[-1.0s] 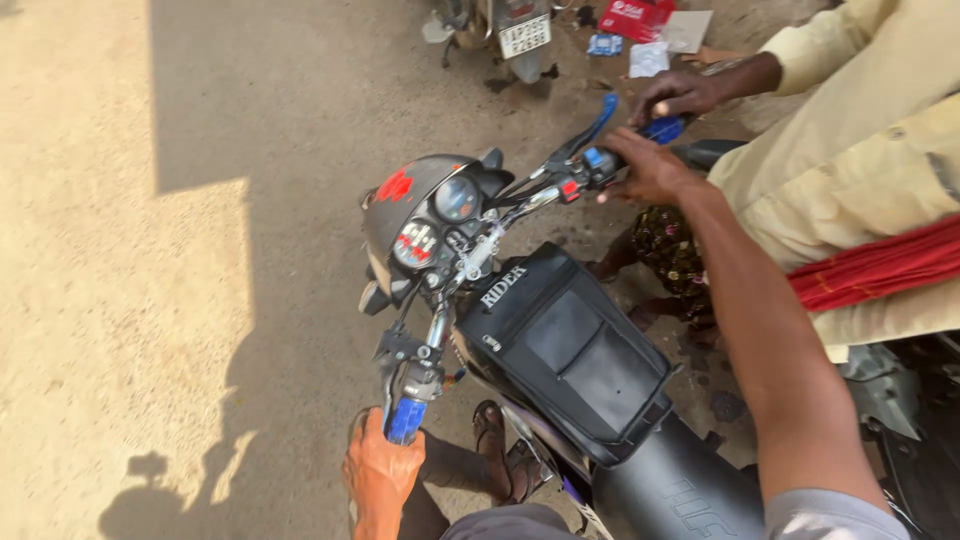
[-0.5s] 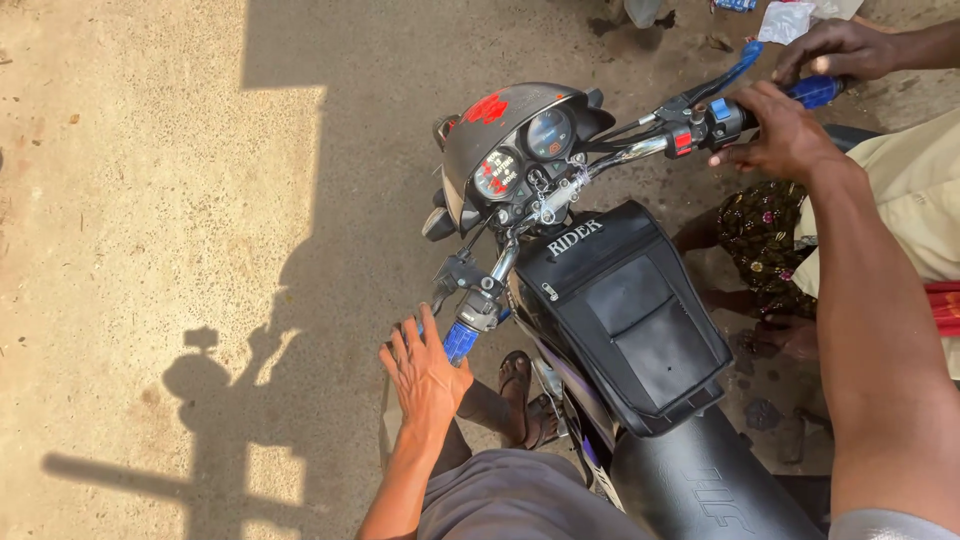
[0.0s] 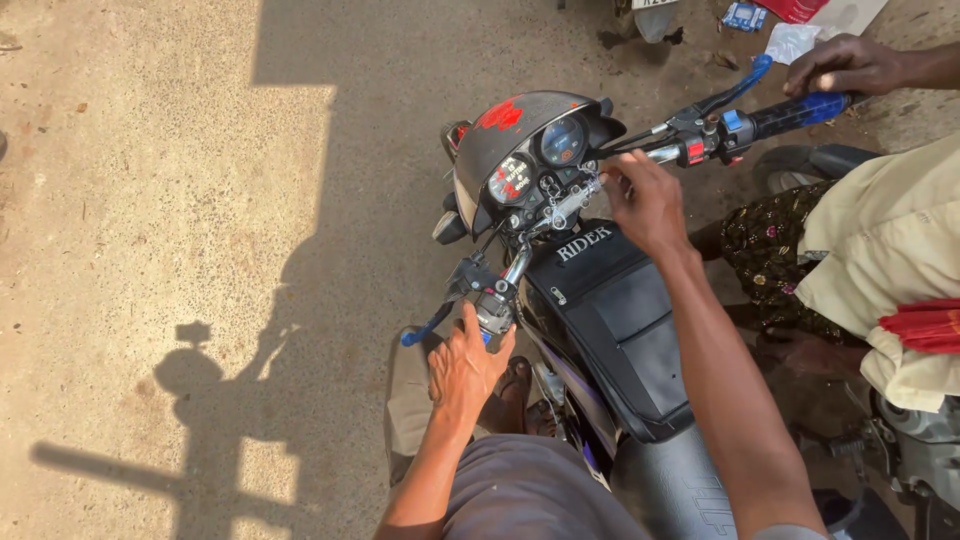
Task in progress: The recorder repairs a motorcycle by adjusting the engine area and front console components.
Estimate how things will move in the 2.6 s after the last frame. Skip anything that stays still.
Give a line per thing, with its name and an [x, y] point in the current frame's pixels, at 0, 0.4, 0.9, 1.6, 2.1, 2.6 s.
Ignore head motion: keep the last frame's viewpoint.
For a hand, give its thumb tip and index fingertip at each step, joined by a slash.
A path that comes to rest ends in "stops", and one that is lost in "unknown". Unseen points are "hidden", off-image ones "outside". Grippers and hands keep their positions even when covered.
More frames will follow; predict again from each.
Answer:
right hand: [615, 172]/[616, 162] [542, 192]/[554, 180] [554, 187]/[552, 174] [545, 189]/[556, 183] [752, 158]/[786, 111] [729, 179]/[735, 116]

